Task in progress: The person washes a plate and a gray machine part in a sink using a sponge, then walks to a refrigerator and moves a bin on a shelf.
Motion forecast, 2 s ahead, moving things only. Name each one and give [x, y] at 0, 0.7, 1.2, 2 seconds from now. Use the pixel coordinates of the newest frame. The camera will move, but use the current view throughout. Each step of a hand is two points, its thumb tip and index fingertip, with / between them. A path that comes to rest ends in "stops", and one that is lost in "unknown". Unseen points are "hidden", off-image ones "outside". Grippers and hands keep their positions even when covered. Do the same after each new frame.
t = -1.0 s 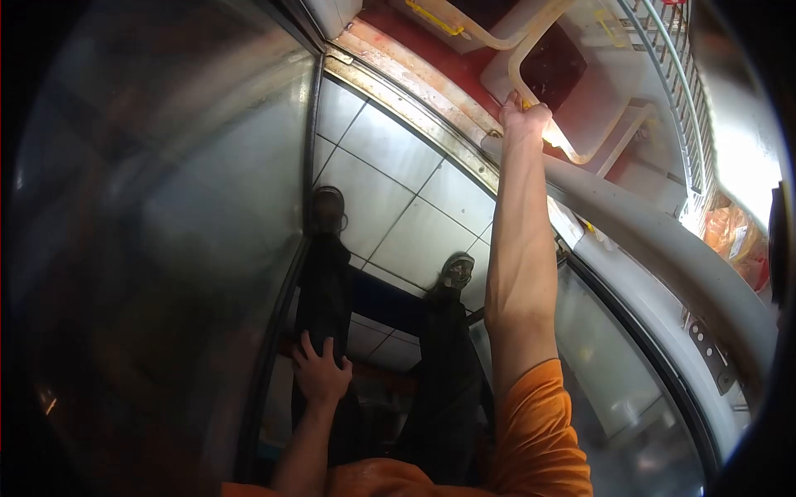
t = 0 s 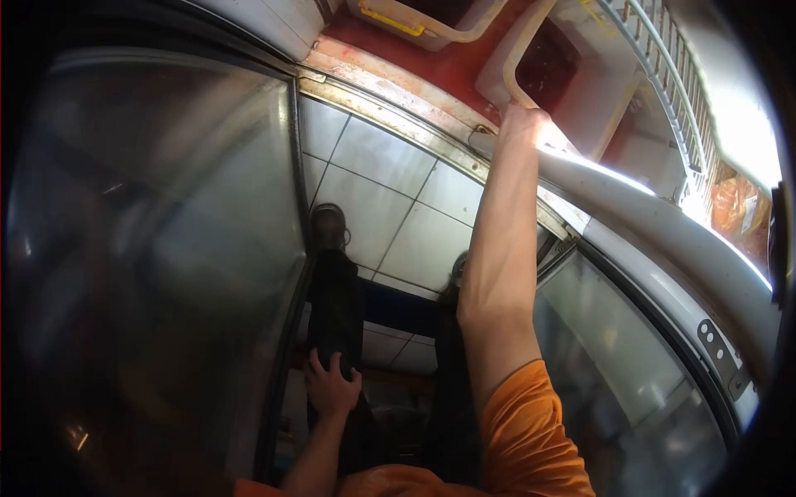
translucent plastic bin with yellow latches and dark red contents: [566, 75] [571, 90] stops
right hand: [556, 102]/[541, 89] [464, 42]/[462, 45] [464, 40]/[466, 42] [477, 74]/[451, 72]

